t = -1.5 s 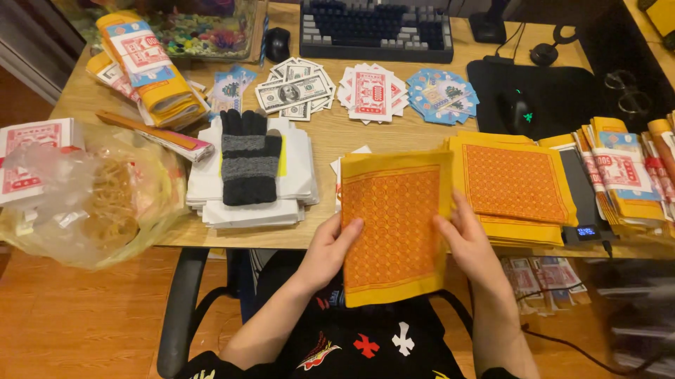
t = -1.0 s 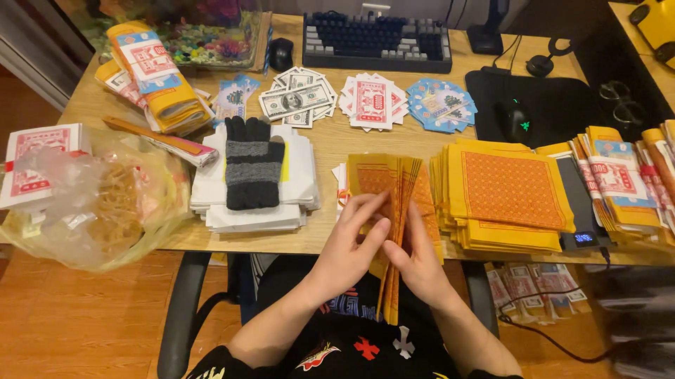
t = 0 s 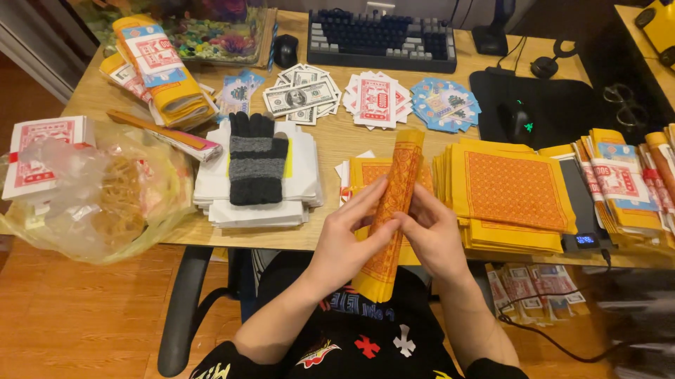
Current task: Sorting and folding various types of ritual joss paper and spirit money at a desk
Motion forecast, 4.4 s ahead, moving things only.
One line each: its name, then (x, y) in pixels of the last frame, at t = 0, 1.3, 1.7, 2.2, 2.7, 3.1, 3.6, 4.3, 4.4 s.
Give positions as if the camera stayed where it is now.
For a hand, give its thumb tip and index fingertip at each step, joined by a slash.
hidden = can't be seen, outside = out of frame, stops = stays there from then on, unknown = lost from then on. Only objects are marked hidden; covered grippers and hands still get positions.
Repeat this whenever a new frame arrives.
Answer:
orange-and-yellow joss paper stack: (392, 214) (396, 203) (395, 202) (391, 202) (392, 202) (373, 194) (373, 196) (488, 178) (508, 184)
orange-and-yellow joss paper sheets: hidden hidden hidden hidden hidden (476, 188) (515, 190) (516, 226) (516, 226)
left hand: (394, 226)/(384, 180) (393, 221)/(382, 174) (389, 215)/(382, 175) (386, 215)/(381, 175) (390, 219)/(382, 177) (349, 188)/(351, 172) (347, 188)/(350, 163) (427, 273)/(449, 260) (414, 274)/(426, 250)
right hand: (389, 213)/(406, 175) (382, 208)/(399, 170) (383, 208)/(399, 171) (383, 205)/(400, 170) (380, 204)/(397, 172) (523, 191)/(536, 167) (548, 181)/(550, 169) (540, 182)/(538, 166) (561, 186)/(568, 173)

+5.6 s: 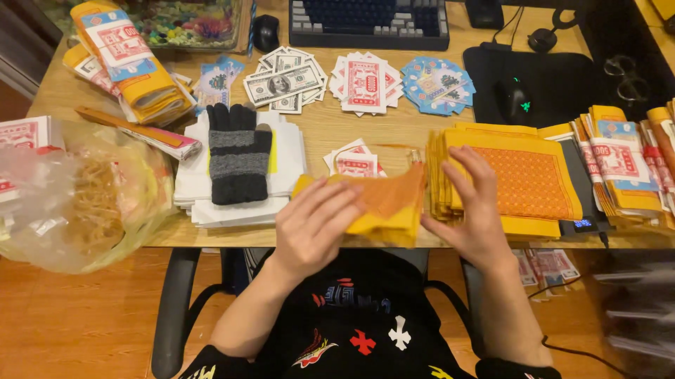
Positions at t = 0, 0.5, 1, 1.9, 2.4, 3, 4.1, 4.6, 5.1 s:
orange-and-yellow joss paper stack: (369, 205) (423, 185) (409, 185) (382, 198) (382, 200) (385, 199) (386, 198) (385, 185) (334, 192)
left hand: (355, 218)/(368, 206) (361, 249)/(358, 217) (381, 238)/(381, 200) (379, 200)/(371, 171) (380, 203)/(370, 168) (377, 201)/(370, 169) (375, 200)/(369, 164) (372, 219)/(388, 184) (317, 194)/(320, 169)
right hand: (418, 206)/(442, 159) (450, 221)/(470, 223) (357, 266)/(412, 201) (370, 219)/(402, 156) (373, 220)/(401, 159) (378, 221)/(404, 162) (378, 217)/(404, 160) (385, 214)/(402, 165) (559, 155)/(567, 142)

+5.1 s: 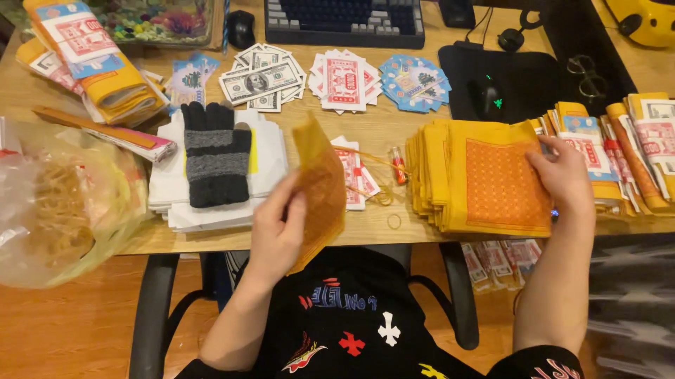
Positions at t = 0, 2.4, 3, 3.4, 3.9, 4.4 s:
orange-and-yellow joss paper stack: (316, 195) (480, 164) stops
orange-and-yellow joss paper sheets: (498, 177) (474, 212) stops
white joss paper with yellow square: (254, 156) (254, 156) (214, 153) (228, 102) (291, 182) (314, 203)
left hand: (301, 198)/(303, 172) (155, 146)/(155, 130) (227, 184)/(226, 147) (192, 148)/(201, 115) (263, 172)/(264, 168) (285, 192)/(290, 184)
right hand: (529, 152)/(536, 140) (529, 169)/(528, 153) (490, 219)/(476, 178) (487, 223)/(478, 187) (486, 206)/(473, 172) (488, 204)/(469, 162)

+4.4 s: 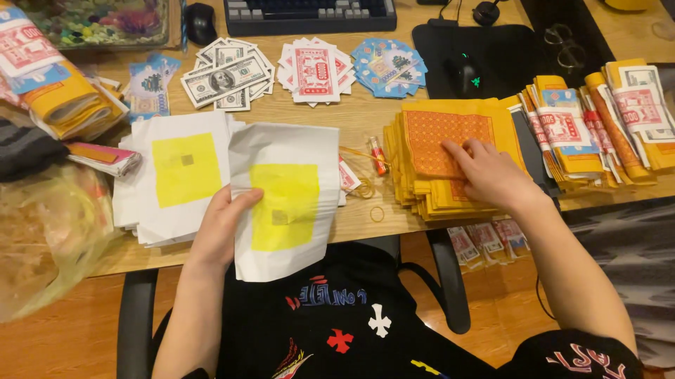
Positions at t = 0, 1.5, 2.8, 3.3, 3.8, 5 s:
orange-and-yellow joss paper stack: (459, 142) (424, 134) (343, 160) (344, 153) (333, 197) (367, 267)
white joss paper with yellow square: (285, 202) (337, 201) (338, 197) (331, 208) (314, 244) hidden
left hand: (258, 192)/(262, 182) (306, 162)/(313, 162) (308, 174)/(302, 164) (314, 188)/(313, 188) (330, 224)/(321, 212) (329, 258)/(357, 234)
right hand: (469, 185)/(448, 143) (452, 155)/(453, 134) (377, 178)/(377, 154) (377, 186)/(379, 166) (346, 221)/(341, 215) (415, 220)/(398, 247)

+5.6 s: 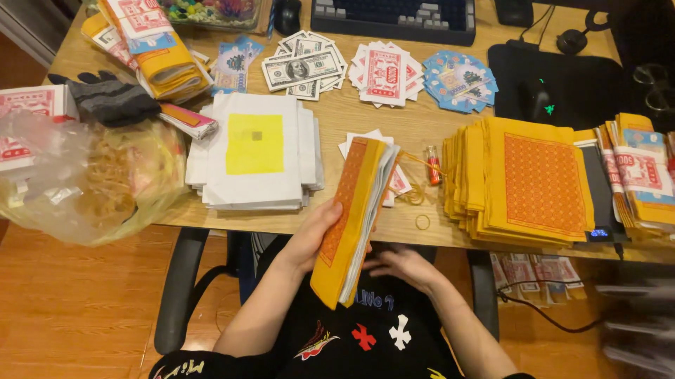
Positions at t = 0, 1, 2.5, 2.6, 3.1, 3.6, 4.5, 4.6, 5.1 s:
orange-and-yellow joss paper stack: (351, 221) (344, 190) (246, 143) (247, 144) (295, 151) (359, 163) (342, 178) stops
white joss paper with yellow square: (374, 211) hidden (272, 133) (272, 132) (320, 138) hidden hidden hidden hidden
imitation hundred-dollar notes: (301, 68) (301, 68) (285, 71) (281, 62) (329, 48) (363, 155) (345, 168) stops
left hand: (343, 207)/(360, 194) (342, 184)/(350, 176) (249, 149)/(252, 138) (249, 149)/(247, 134) (283, 133)/(279, 128) (341, 138)/(352, 128) (337, 165)/(338, 144) (338, 166)/(345, 152) (341, 167)/(348, 151)
right hand: (379, 255)/(374, 242) (363, 287)/(343, 276) (308, 83)/(289, 66) (302, 71)/(290, 61) (344, 60)/(340, 52) (377, 161)/(363, 163) (465, 100)/(459, 82) (464, 101)/(458, 81) (472, 83)/(451, 74)

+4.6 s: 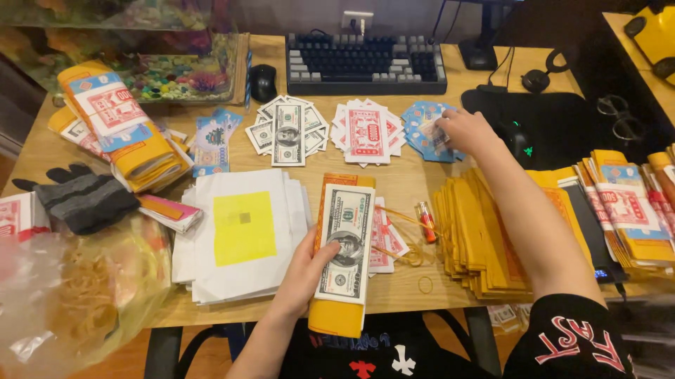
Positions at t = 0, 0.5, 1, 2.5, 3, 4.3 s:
orange-and-yellow joss paper stack: (343, 255) (345, 254) (336, 238) (314, 234) (313, 235) (337, 247)
imitation hundred-dollar notes: (345, 243) (348, 242) (333, 230) (305, 227) (303, 228) (342, 231)
blue spirit money notes: (433, 131) (435, 130) (432, 109) (350, 260) (346, 260) hidden
red-and-white spirit money notes: (366, 134) (366, 134) (366, 134) (367, 125) (372, 98) (359, 238)
left hand: (337, 243)/(341, 223) (340, 243)/(345, 222) (328, 229)/(326, 204) (302, 231)/(305, 212) (299, 231)/(301, 211) (340, 243)/(333, 224)
right hand: (448, 145)/(440, 126) (453, 127)/(432, 120) (438, 112)/(444, 120) (346, 141)/(361, 117) (375, 115)/(369, 116) (341, 313)/(345, 247)

